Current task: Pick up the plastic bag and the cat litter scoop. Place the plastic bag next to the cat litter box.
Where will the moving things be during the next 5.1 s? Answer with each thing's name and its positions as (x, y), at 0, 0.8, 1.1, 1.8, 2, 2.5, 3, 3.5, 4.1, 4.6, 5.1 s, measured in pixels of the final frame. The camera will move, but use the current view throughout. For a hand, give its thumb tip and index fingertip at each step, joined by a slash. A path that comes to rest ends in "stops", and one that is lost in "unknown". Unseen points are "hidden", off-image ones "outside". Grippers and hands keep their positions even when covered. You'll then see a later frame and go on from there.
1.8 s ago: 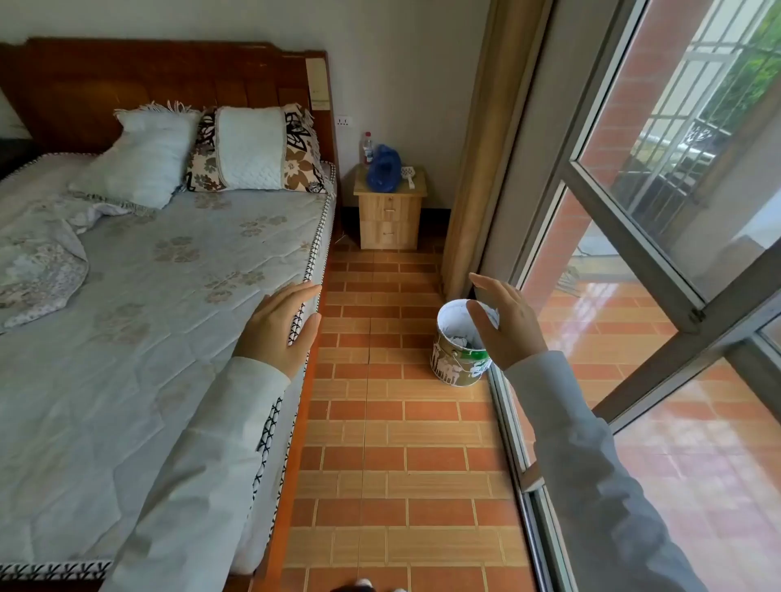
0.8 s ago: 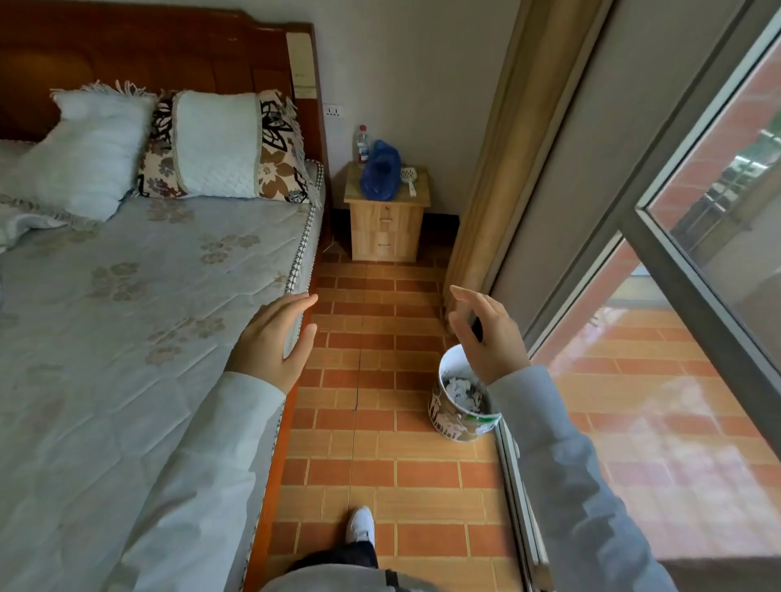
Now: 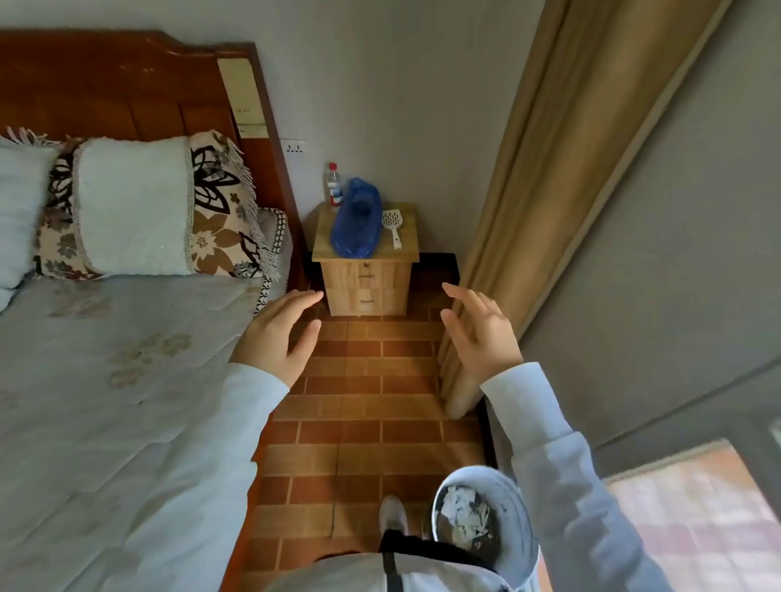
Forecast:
blue plastic bag: (356, 220) (356, 220) (356, 220) (356, 220) (356, 220) (353, 213) (349, 205) (328, 194) (308, 198) (277, 262) (229, 483)
white slotted litter scoop: (393, 225) (393, 225) (393, 225) (393, 225) (393, 225) (393, 210) (393, 194) (358, 162) (310, 174) (241, 255) (160, 465)
left hand: (314, 321)/(319, 295) (344, 165)/(344, 156) (340, 146)/(338, 141) (338, 197)/(336, 201) (345, 221)/(331, 225) unknown
right hand: (446, 309)/(447, 282) (418, 157)/(418, 149) (407, 130)/(407, 126) (388, 174)/(389, 175) (390, 202)/(390, 203) unknown

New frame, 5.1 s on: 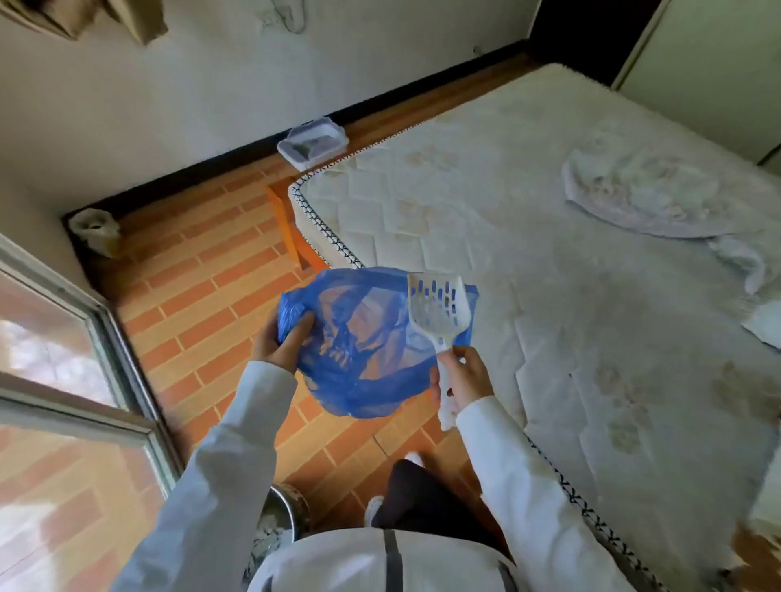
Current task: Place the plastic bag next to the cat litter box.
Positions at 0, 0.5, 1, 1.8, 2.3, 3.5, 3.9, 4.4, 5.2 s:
blue plastic bag: (370, 341) (246, 196) (164, 107) (102, 8) outside outside outside (250, 70) (268, 159)
white slotted litter scoop: (441, 328) (310, 180) (228, 104) (186, 35) outside outside outside (262, 21) (268, 141)
left hand: (315, 314)/(307, 301) (204, 194)/(201, 181) (126, 103)/(124, 94) outside outside outside outside unknown
right hand: (440, 353)/(441, 355) (317, 200)/(318, 200) (234, 118)/(236, 121) (186, 47)/(188, 50) (214, 4)/(214, 2) outside outside (268, 22)/(271, 26) (275, 141)/(276, 142)

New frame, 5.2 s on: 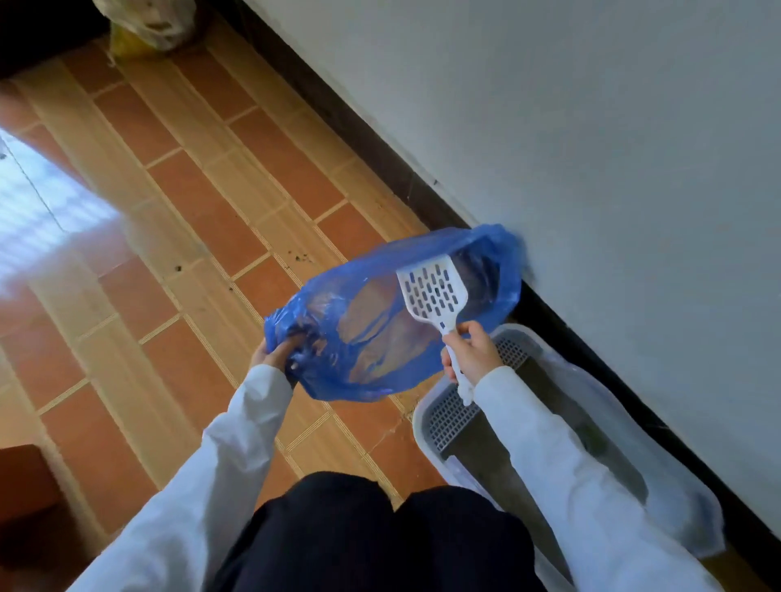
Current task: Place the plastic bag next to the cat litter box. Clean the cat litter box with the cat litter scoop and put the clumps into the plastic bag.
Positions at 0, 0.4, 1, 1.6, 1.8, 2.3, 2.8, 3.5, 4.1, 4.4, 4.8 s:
blue plastic bag: (388, 314) (385, 323) (389, 324) (389, 324) (386, 325) (387, 338) stops
white slotted litter scoop: (438, 308) (423, 326) (486, 382) (617, 514) (616, 537) (621, 546) (584, 536) (521, 423) (563, 458) (568, 463) (513, 394)
cluster of gray litter clumps: hidden (570, 479) (570, 479) (570, 479) (570, 479) (570, 479) (571, 493) (520, 396) (561, 431) (563, 437) (499, 365)
left hand: (301, 341)/(300, 330) (318, 355)/(299, 333) (376, 382)/(375, 343) (483, 409)/(498, 376) (440, 365)/(430, 325) (483, 404)/(479, 357) (490, 438)/(498, 409) (474, 424)/(484, 400) (475, 423)/(481, 397) (473, 419)/(478, 391) (410, 376)/(412, 355)
right hand: (446, 335)/(448, 336) (431, 346)/(432, 347) (492, 405)/(491, 406) (630, 544)/(630, 546) (633, 569)/(635, 568) (642, 581)/(645, 583) (603, 562)/(600, 568) (530, 438)/(531, 442) (570, 494)/(570, 498) (579, 500)/(580, 506) (525, 428)/(525, 431)

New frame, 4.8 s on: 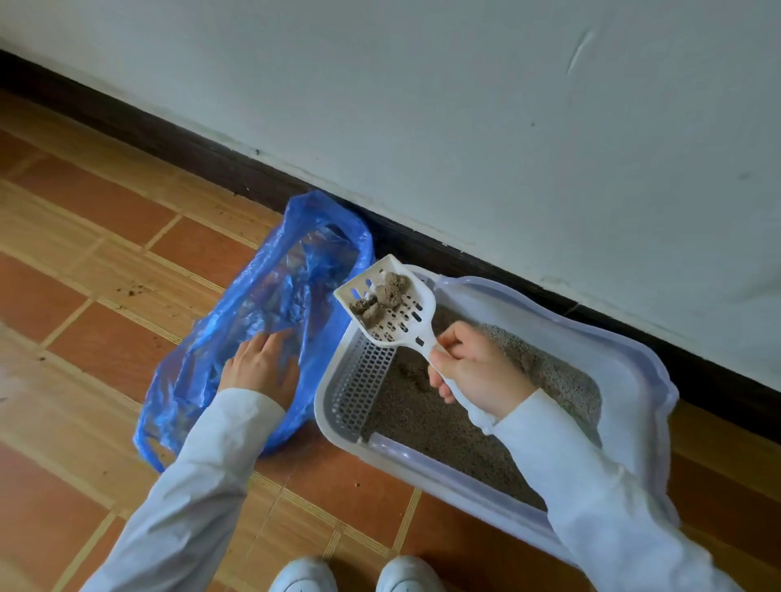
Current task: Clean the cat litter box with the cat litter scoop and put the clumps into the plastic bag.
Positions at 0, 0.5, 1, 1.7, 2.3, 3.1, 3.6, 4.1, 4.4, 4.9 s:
white slotted litter scoop: (400, 317) (307, 298) (315, 293) (498, 351) (444, 330) (420, 355) (497, 375) (516, 447) (465, 386) (480, 371)
cluster of gray litter clumps: (381, 298) (299, 288) (295, 328) stops
left hand: (291, 358)/(289, 337) (273, 375)/(279, 370) (283, 376)/(290, 364) (348, 362)/(352, 339) (358, 376)/(364, 351) (360, 373)/(364, 351) (366, 369)/(371, 350) (377, 372)/(380, 353) stops
right hand: (429, 349)/(430, 353) (337, 313)/(343, 305) (352, 307)/(339, 278) (524, 378)/(531, 377) (494, 379)/(479, 353) (470, 375)/(454, 371) (543, 389)/(525, 383) (546, 454)/(555, 491) (473, 391)/(470, 426) (499, 402)/(490, 403)

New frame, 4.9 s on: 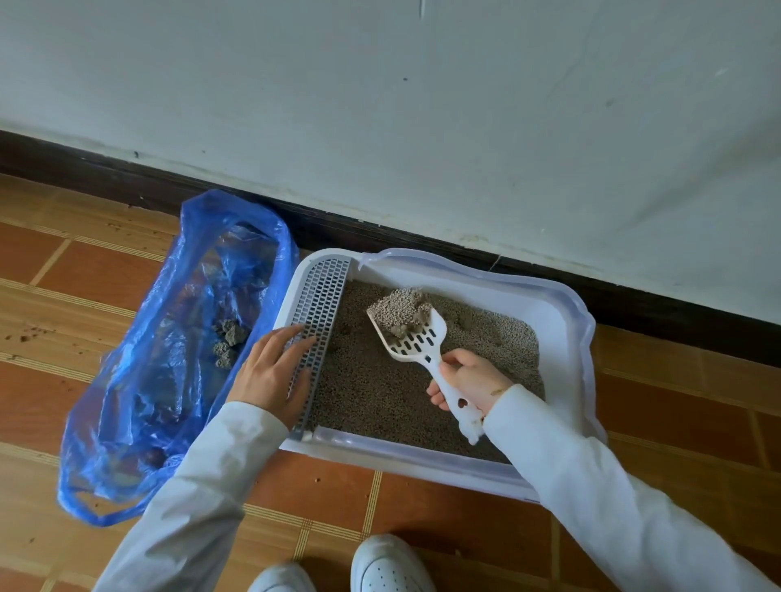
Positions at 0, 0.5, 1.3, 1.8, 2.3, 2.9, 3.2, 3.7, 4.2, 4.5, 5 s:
white slotted litter scoop: (417, 339) (425, 332) (315, 298) (227, 293) (349, 300) (483, 366) (459, 346) (456, 342) (440, 324) (330, 294) (229, 288)
left hand: (306, 363)/(311, 342) (303, 364)/(307, 341) (213, 368)/(209, 345) (199, 378)/(195, 354) (265, 359)/(276, 341) (309, 366)/(314, 344) (310, 367)/(315, 344) (303, 366)/(309, 342) (289, 360)/(294, 340) (232, 374)/(231, 355) (217, 381)/(223, 367)
right hand: (440, 365)/(432, 368) (457, 362)/(449, 362) (345, 317)/(342, 322) (274, 299)/(253, 275) (379, 322)/(377, 322) (505, 380)/(500, 384) (473, 356)/(463, 367) (478, 371)/(471, 369) (463, 356)/(454, 352) (359, 317)/(356, 321) (281, 299)/(257, 276)

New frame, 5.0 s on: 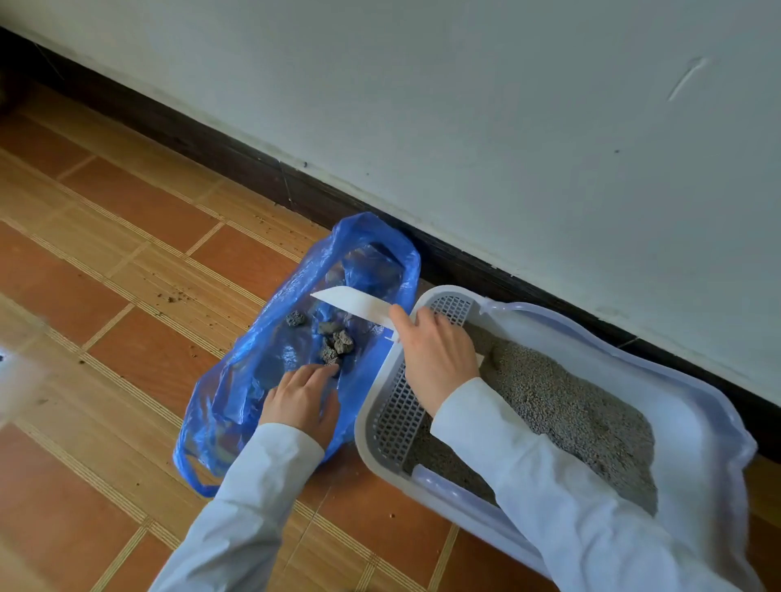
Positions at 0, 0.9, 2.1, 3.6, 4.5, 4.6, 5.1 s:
white slotted litter scoop: (369, 308) (533, 446) (556, 409) (425, 293) (465, 397) (465, 397) (493, 402)
left hand: (331, 391)/(334, 377) (403, 413)/(403, 376) (403, 409)/(402, 378) (376, 397)/(375, 369) (396, 399)/(390, 376) stops
right hand: (414, 331)/(396, 303) (555, 462)/(552, 481) (574, 444)/(565, 445) (457, 321)/(455, 314) (497, 403)/(496, 410) (491, 405)/(493, 415) (524, 421)/(521, 429)

